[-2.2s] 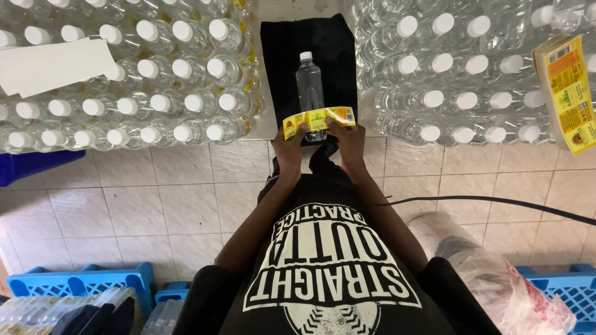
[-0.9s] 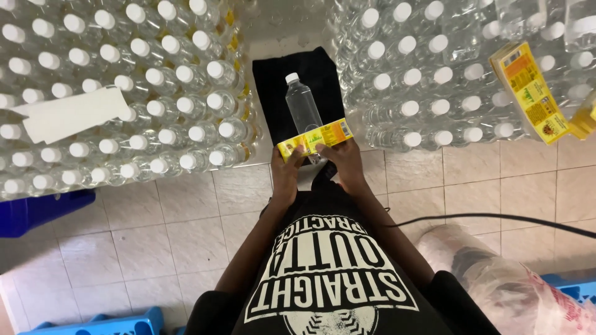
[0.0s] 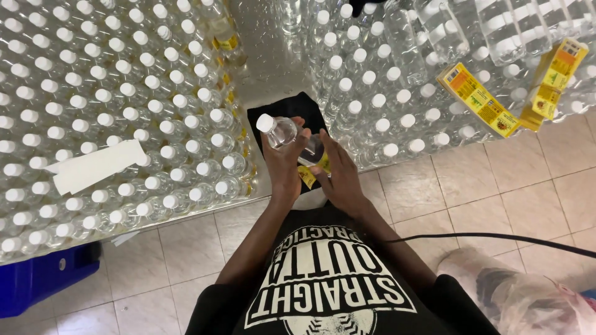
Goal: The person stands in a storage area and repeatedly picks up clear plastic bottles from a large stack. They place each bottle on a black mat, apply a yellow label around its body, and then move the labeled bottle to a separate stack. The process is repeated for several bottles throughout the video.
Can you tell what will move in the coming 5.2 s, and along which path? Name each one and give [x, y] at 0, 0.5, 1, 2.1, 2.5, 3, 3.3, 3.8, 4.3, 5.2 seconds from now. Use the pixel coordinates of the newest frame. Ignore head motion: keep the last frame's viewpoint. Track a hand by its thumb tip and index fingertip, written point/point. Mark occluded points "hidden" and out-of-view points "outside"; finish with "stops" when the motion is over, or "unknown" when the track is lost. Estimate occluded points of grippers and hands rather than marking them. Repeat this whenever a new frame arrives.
clear plastic bottle with white cap: [292, 140] [300, 154] [348, 143] [337, 159] [258, 74] [227, 44] stops
yellow label: [314, 170] [313, 180] [310, 154] [313, 156] [258, 89] [236, 63] stops
clear plastic bottle with white cap: hidden hidden hidden hidden hidden hidden hidden [241, 49] [282, 140] [305, 146]
left hand: [312, 130]/[288, 118] [325, 154]/[300, 130] [330, 178]/[309, 147] [319, 168]/[298, 140] [290, 201]/[284, 187] [274, 197]/[274, 189] [276, 200]/[277, 191] [278, 201]/[280, 192] [293, 203]/[292, 187] [301, 175]/[296, 160]
right hand: [311, 166]/[321, 132] [319, 186]/[326, 146] [328, 156]/[341, 138] [310, 176]/[325, 137] [244, 80]/[263, 61] [236, 48]/[238, 20] [282, 7]/outside [271, 62]/[300, 33] [282, 134]/[296, 117] [419, 111]/[413, 98]

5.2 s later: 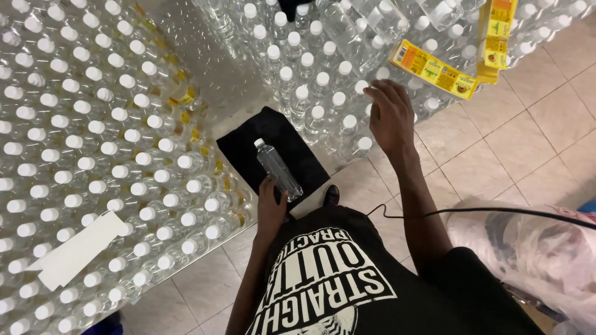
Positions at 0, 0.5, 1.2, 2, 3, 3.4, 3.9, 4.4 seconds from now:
yellow label: hidden [427, 67] [320, 152] [329, 160] [310, 155] [332, 171] [333, 160] [313, 173]
white label backing strip: hidden hidden [315, 154] [326, 161] [302, 154] [327, 170] [326, 161] [288, 174]
left hand: [287, 192]/[277, 178] [288, 186]/[269, 172] [301, 153]/[293, 144] [316, 160]/[311, 152] [279, 153]/[277, 150] [327, 161]/[318, 145] [332, 172]/[325, 148] [267, 170]/[278, 158]
right hand: [378, 99]/[369, 89] [433, 83]/[433, 73] [340, 151]/[335, 140] [322, 166]/[323, 147] [337, 173]/[335, 164] [338, 164]/[336, 155] [337, 156]/[335, 152] [325, 167]/[323, 162]

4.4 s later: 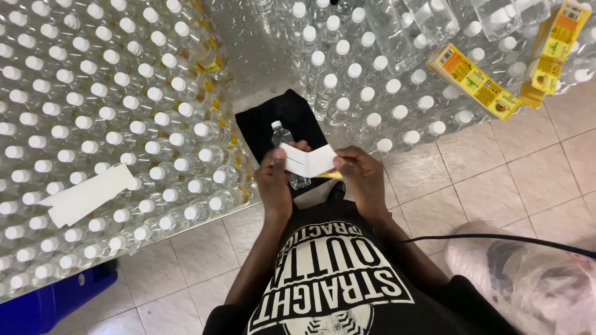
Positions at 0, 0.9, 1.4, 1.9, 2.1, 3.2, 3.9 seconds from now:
yellow label: [322, 164] [306, 153] [310, 153] [293, 149] [291, 153] [297, 166] [296, 170]
white label backing strip: [297, 160] [90, 194] stops
left hand: [277, 152]/[290, 142] [21, 222]/[9, 220] [307, 167]/[296, 148] [276, 155]/[277, 151] [278, 160]/[274, 155] [288, 168]/[286, 171] [287, 175]/[284, 177]
right hand: [336, 160]/[335, 155] [336, 151]/[334, 145] [321, 155]/[316, 148] [309, 175]/[304, 171] [324, 162]/[322, 159] [310, 163]/[313, 161] [305, 169]/[310, 166]

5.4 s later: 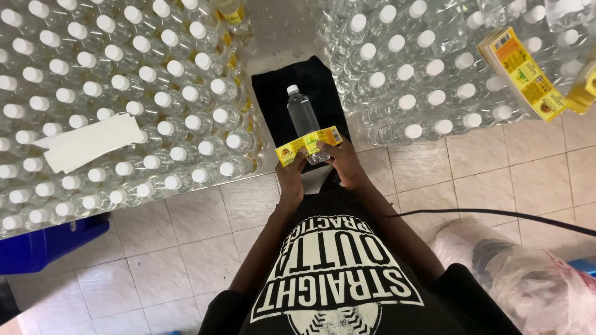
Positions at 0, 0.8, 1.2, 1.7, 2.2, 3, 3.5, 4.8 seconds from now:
clear plastic bottle with white cap: [305, 123] [300, 132] [313, 136] [332, 141] [405, 118] [374, 181] [334, 100] [229, 23]
yellow label: [309, 144] [331, 145] [329, 161] [336, 170] [352, 120] [341, 157] [308, 114] [238, 41]
left hand: [307, 147]/[300, 149] [301, 116]/[282, 107] [326, 126]/[306, 109] [362, 150]/[343, 112] [355, 161]/[349, 131] [350, 160]/[347, 137] [315, 169]/[295, 137] [265, 234]/[275, 192]
right hand: [314, 141]/[322, 134] [325, 161]/[335, 130] [327, 153]/[334, 118] [337, 171]/[349, 124] [377, 127]/[411, 101] [368, 203]/[368, 164] [323, 121]/[340, 80] outside

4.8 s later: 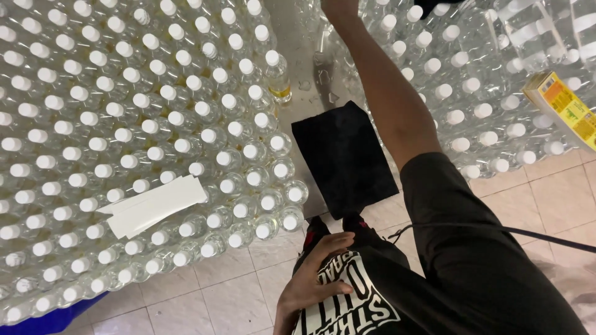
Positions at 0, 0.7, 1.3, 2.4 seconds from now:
clear plastic bottle with white cap: [325, 35] [345, 142] [345, 171] [437, 200]
left hand: [353, 288]/[352, 241] [362, 285]/[371, 248] [340, 216]/[338, 196] [455, 169]/[444, 120]
right hand: [323, 14]/outside [342, 121]/[356, 107] [323, 150]/[338, 128] [499, 163]/[451, 165]

